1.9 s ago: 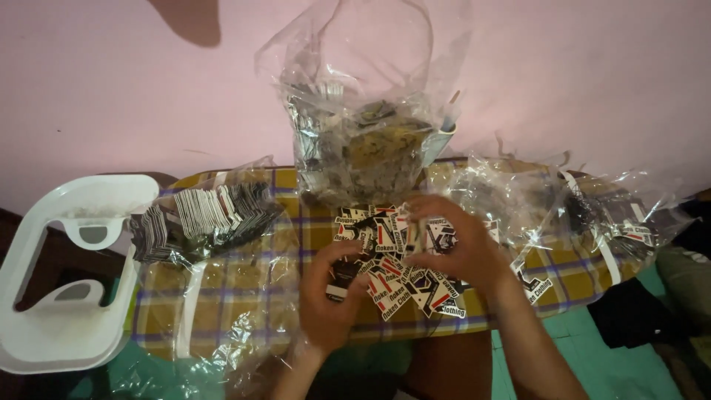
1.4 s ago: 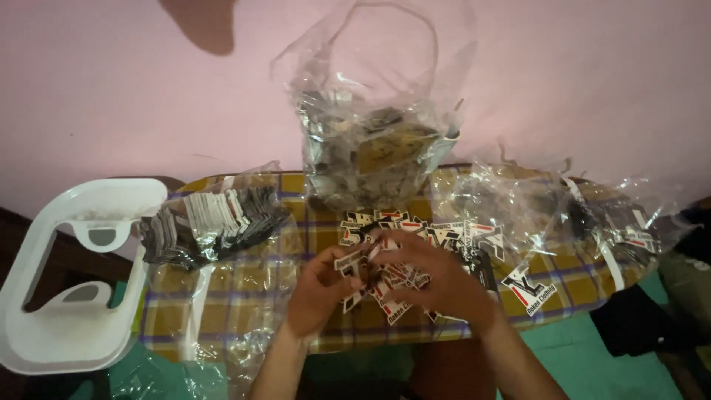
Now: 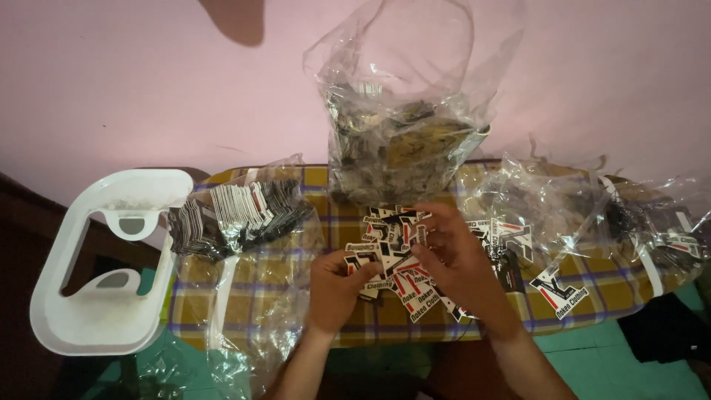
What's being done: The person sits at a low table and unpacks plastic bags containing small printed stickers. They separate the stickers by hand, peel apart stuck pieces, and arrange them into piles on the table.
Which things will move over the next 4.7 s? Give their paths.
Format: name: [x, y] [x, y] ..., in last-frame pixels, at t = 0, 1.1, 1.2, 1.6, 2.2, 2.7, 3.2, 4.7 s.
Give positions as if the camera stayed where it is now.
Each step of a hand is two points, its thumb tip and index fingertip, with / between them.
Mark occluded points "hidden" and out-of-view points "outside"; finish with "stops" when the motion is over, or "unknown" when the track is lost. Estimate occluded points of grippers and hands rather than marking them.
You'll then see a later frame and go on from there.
stack of Noken Clothing stickers: [367, 271] [358, 257] [362, 257] [378, 254] [366, 263] [364, 263] [366, 268] [376, 266]
left hand: [381, 263]/[381, 260] [337, 247]/[363, 236] [339, 259]/[352, 232] [384, 285]/[381, 246] [369, 276]/[362, 227] [350, 254]/[360, 234] [353, 252]/[370, 231] [348, 262]/[361, 237]
right hand: [413, 247]/[414, 209] [401, 251]/[404, 219] [397, 249]/[402, 220] [385, 255]/[387, 233] [415, 258]/[422, 217] [444, 241]/[434, 210] [435, 238]/[429, 211] [424, 260]/[436, 236]

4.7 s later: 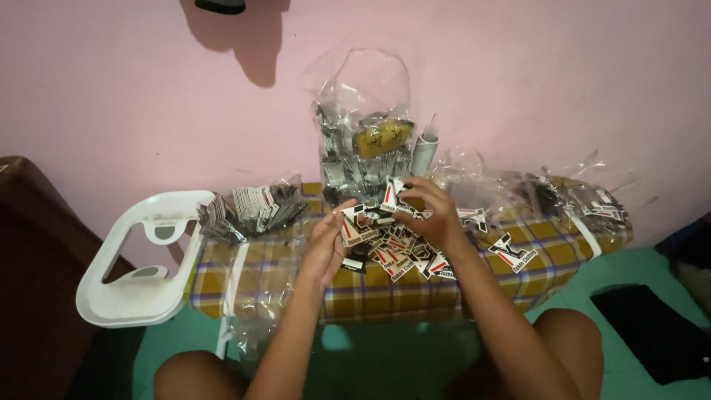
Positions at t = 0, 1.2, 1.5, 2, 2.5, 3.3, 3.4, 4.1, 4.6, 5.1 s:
stack of Noken Clothing stickers: [357, 227] [327, 222] [324, 226] [329, 234] [333, 235] [334, 254] [333, 254] [320, 241] stops
K-shaped Noken Clothing sticker: hidden hidden hidden [457, 194] [474, 202] [353, 222] [353, 224] [354, 220] [334, 262] [333, 262]
black tag with white label: [354, 262] [354, 277] [389, 208] [381, 210] stops
left hand: [334, 219]/[345, 209] [307, 220]/[319, 206] [303, 224]/[317, 210] [309, 229]/[322, 216] [313, 230]/[326, 216] [329, 238]/[342, 231] [326, 238]/[339, 231] [307, 228]/[315, 217] [303, 225]/[320, 221] [310, 224]/[324, 221]
right hand: [392, 216]/[398, 196] [357, 288]/[358, 284] [398, 223]/[399, 208] [455, 208]/[458, 191] [479, 216]/[481, 203] [361, 250]/[355, 220] [357, 248]/[353, 217] [368, 248]/[367, 225] [344, 279]/[338, 261] [351, 322]/[349, 305]

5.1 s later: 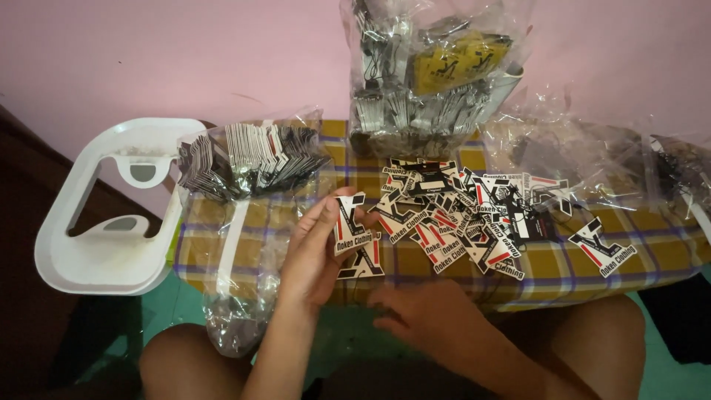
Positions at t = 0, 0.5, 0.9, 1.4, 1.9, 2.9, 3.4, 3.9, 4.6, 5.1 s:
stack of Noken Clothing stickers: [351, 226] [360, 221] [364, 219] [364, 220] [392, 233] [346, 206] [351, 203] [352, 207] [389, 269] [369, 257]
K-shaped Noken Clothing sticker: hidden hidden hidden hidden hidden hidden [476, 180] [504, 169] [398, 223] [395, 221]
left hand: [334, 201]/[353, 193] [341, 219]/[351, 193] [348, 216]/[357, 191] [358, 247]/[357, 185] [406, 268]/[386, 203] [348, 213]/[345, 187] [357, 219]/[345, 181] [357, 227]/[346, 190] [379, 290]/[382, 216] [340, 264]/[386, 210]
right hand: [379, 327]/[378, 303] [463, 221]/[461, 201] [438, 214]/[436, 182] [503, 181]/[506, 157] [408, 239]/[406, 207] [450, 195]/[442, 171] [463, 191]/[466, 170] [519, 162]/[526, 156] [414, 227]/[412, 208] [406, 236]/[398, 212]

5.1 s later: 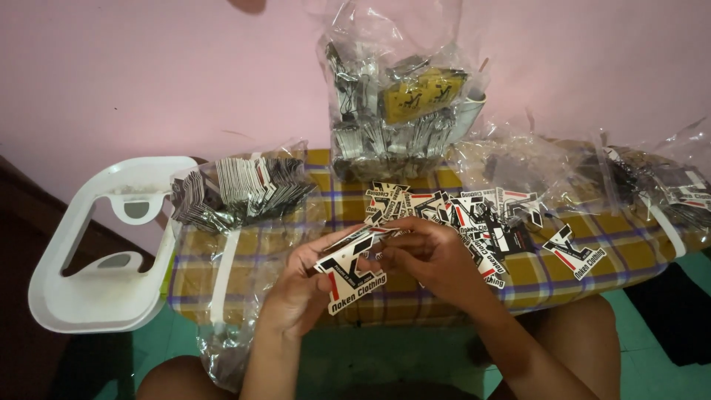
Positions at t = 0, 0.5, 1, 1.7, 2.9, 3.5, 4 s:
stack of Noken Clothing stickers: [352, 274] [334, 271] [333, 274] [285, 242] [329, 279] [330, 258] [338, 265]
K-shaped Noken Clothing sticker: [375, 239] [381, 237] [383, 239] [348, 325] [370, 261] [359, 233] [365, 238]
left hand: [324, 282]/[367, 230] [303, 276]/[346, 223] [316, 280]/[338, 201] [248, 256]/[271, 197] [297, 273]/[324, 222] [308, 256]/[331, 215] [320, 273]/[339, 220]
right hand: [388, 253]/[379, 231] [378, 270]/[380, 211] [404, 245]/[405, 233] [362, 324]/[344, 287] [379, 261]/[372, 231] [363, 279]/[355, 254] [362, 272]/[360, 259]

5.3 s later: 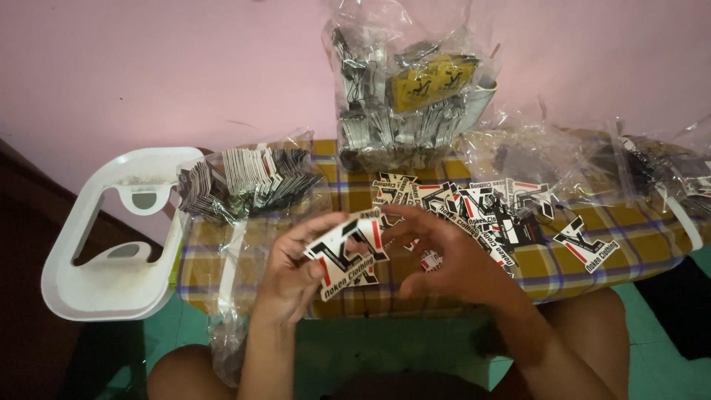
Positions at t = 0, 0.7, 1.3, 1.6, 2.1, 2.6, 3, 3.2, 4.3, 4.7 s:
stack of Noken Clothing stickers: [339, 260] [331, 254] [306, 241] [306, 240] [335, 225] [367, 230] [356, 231] [355, 243] [370, 258] [371, 260]
K-shaped Noken Clothing sticker: [367, 232] [402, 235] [350, 288] [351, 265] [360, 267] [360, 267] [360, 267] hidden hidden hidden
K-shaped Noken Clothing sticker: hidden hidden hidden hidden hidden [437, 193] [448, 186] [452, 187] [427, 210] [424, 210]
left hand: [323, 268]/[343, 213] [312, 271]/[331, 213] [284, 253]/[301, 201] [290, 251]/[305, 200] [327, 233]/[327, 199] [361, 230]/[363, 202] [362, 239]/[342, 188] [352, 253]/[349, 190] [366, 271]/[370, 236] [372, 280]/[375, 220]
right hand: [397, 305]/[386, 209] [419, 238]/[426, 221] [362, 283]/[358, 263] [362, 262]/[348, 234] [371, 251]/[371, 222] [426, 204]/[427, 174] [455, 182]/[456, 178] [460, 181]/[463, 180] [432, 207]/[434, 199] [430, 206]/[431, 198]

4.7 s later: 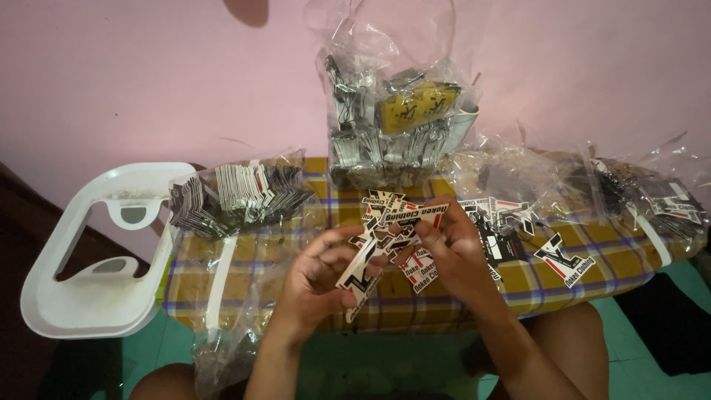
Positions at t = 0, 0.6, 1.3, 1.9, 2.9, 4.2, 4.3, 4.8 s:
stack of Noken Clothing stickers: [360, 274] [355, 275] [348, 274] [342, 270] [344, 284] [333, 257] [334, 245] [314, 231]
K-shaped Noken Clothing sticker: [411, 227] [391, 238] [379, 247] [372, 241] [382, 259] hidden hidden [347, 279]
left hand: [361, 294]/[364, 236] [355, 305]/[354, 242] [356, 300]/[352, 246] [349, 279]/[339, 232] [345, 306]/[348, 255] [323, 282]/[315, 209] [327, 259]/[310, 205] [314, 236]/[299, 203]
right hand: [417, 223]/[418, 215] [387, 256]/[390, 211] [365, 272]/[367, 246] [361, 289]/[363, 251] [396, 262]/[388, 242] [356, 269]/[358, 253] [354, 270]/[356, 249] [409, 227]/[412, 201]

